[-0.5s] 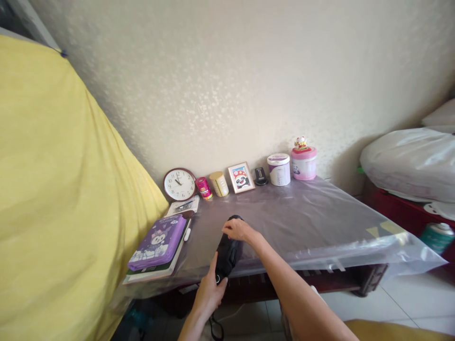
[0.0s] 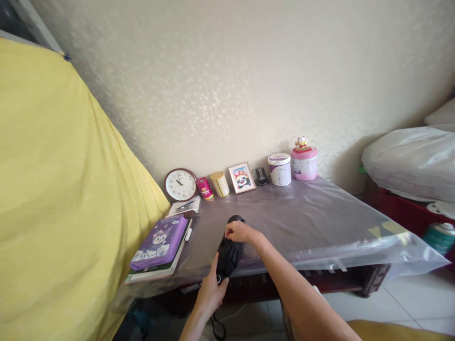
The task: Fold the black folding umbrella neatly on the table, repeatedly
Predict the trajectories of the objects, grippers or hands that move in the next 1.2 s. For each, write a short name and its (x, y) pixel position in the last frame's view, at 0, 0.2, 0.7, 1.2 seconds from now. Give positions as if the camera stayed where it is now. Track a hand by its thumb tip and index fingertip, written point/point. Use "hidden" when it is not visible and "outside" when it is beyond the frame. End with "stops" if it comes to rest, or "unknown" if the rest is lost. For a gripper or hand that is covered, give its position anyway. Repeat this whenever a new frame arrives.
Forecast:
left hand: (225, 278)/(214, 255) (223, 276)/(212, 255) (220, 280)/(218, 253) (222, 261)/(220, 273)
right hand: (232, 237)/(226, 239) (243, 234)/(236, 232) (260, 229)/(255, 230) (265, 224)/(260, 225)

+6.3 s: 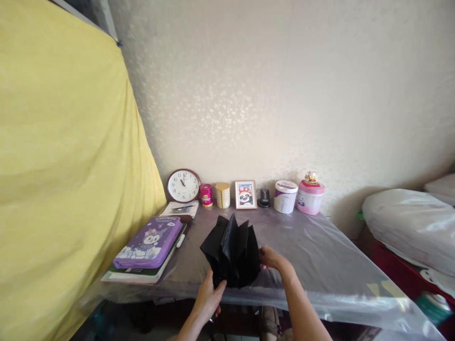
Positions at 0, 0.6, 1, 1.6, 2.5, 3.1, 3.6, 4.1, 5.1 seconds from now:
left hand: (226, 278)/(217, 265) (226, 288)/(213, 269) (231, 289)/(219, 273) (227, 288)/(218, 273) (209, 262)/(200, 251) (206, 249)/(210, 246) (198, 247)/(202, 264) (207, 263)/(211, 271) (208, 282)/(209, 274)

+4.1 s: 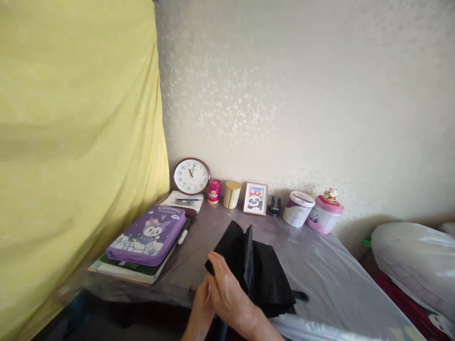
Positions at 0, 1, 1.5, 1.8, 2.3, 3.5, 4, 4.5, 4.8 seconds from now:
left hand: (219, 277)/(220, 285) (218, 299)/(218, 288) (226, 312)/(236, 285) stops
right hand: (214, 278)/(206, 255) (220, 260)/(218, 249) (229, 256)/(222, 251) (230, 246)/(225, 238) (238, 229)/(235, 226) (237, 228)/(234, 230) (231, 227)/(230, 229) (233, 232)/(231, 229) (234, 232)/(232, 232)

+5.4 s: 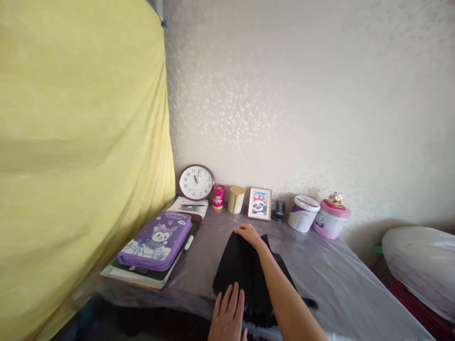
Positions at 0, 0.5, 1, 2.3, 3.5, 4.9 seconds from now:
left hand: (235, 322)/(244, 291) (238, 321)/(242, 291) (238, 322)/(241, 290) (235, 323)/(228, 291) (250, 321)/(249, 301) (248, 325)/(245, 295)
right hand: (236, 230)/(236, 234) (233, 231)/(232, 230) (228, 250)/(227, 249) (260, 260)/(257, 253) (240, 277)/(228, 271) (243, 268)/(234, 265)

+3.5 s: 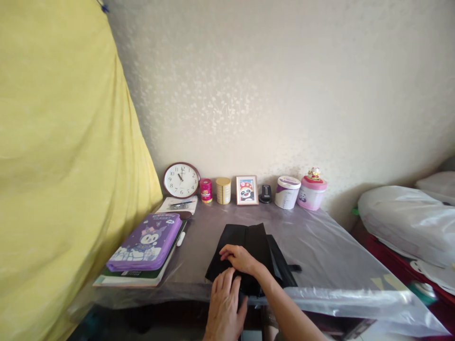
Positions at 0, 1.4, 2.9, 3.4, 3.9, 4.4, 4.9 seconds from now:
left hand: (241, 293)/(240, 277) (241, 297)/(237, 273) (240, 296)/(233, 281) (244, 291)/(244, 273) (242, 292)/(240, 266) stops
right hand: (231, 259)/(219, 256) (231, 251)/(223, 249) (231, 238)/(231, 245) (230, 250)/(223, 247) (233, 246)/(228, 246) (217, 264)/(218, 269) (233, 241)/(230, 238)

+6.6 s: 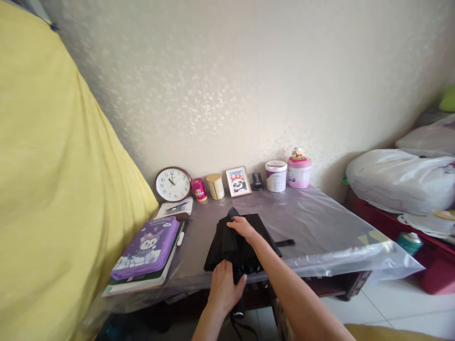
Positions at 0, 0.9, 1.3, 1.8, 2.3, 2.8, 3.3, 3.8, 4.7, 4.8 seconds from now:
black folding umbrella: (238, 245) (232, 245) (233, 245) (235, 246) (238, 245) (235, 244) (231, 243) (228, 246) stops
left hand: (240, 275)/(234, 264) (239, 263)/(235, 244) (240, 263)/(235, 245) (240, 263)/(235, 245) (239, 265)/(234, 245) (240, 267)/(233, 244) (236, 267)/(230, 248) (231, 266)/(228, 263) (231, 263)/(227, 247) (232, 263)/(228, 247)
right hand: (227, 225)/(227, 225) (219, 236)/(217, 237) (226, 235)/(223, 234) (223, 227)/(221, 228) (254, 216)/(256, 219) (245, 222)/(246, 223) (224, 219)/(226, 218) (215, 227)/(218, 225) (218, 241)/(214, 243) (219, 236)/(216, 237)

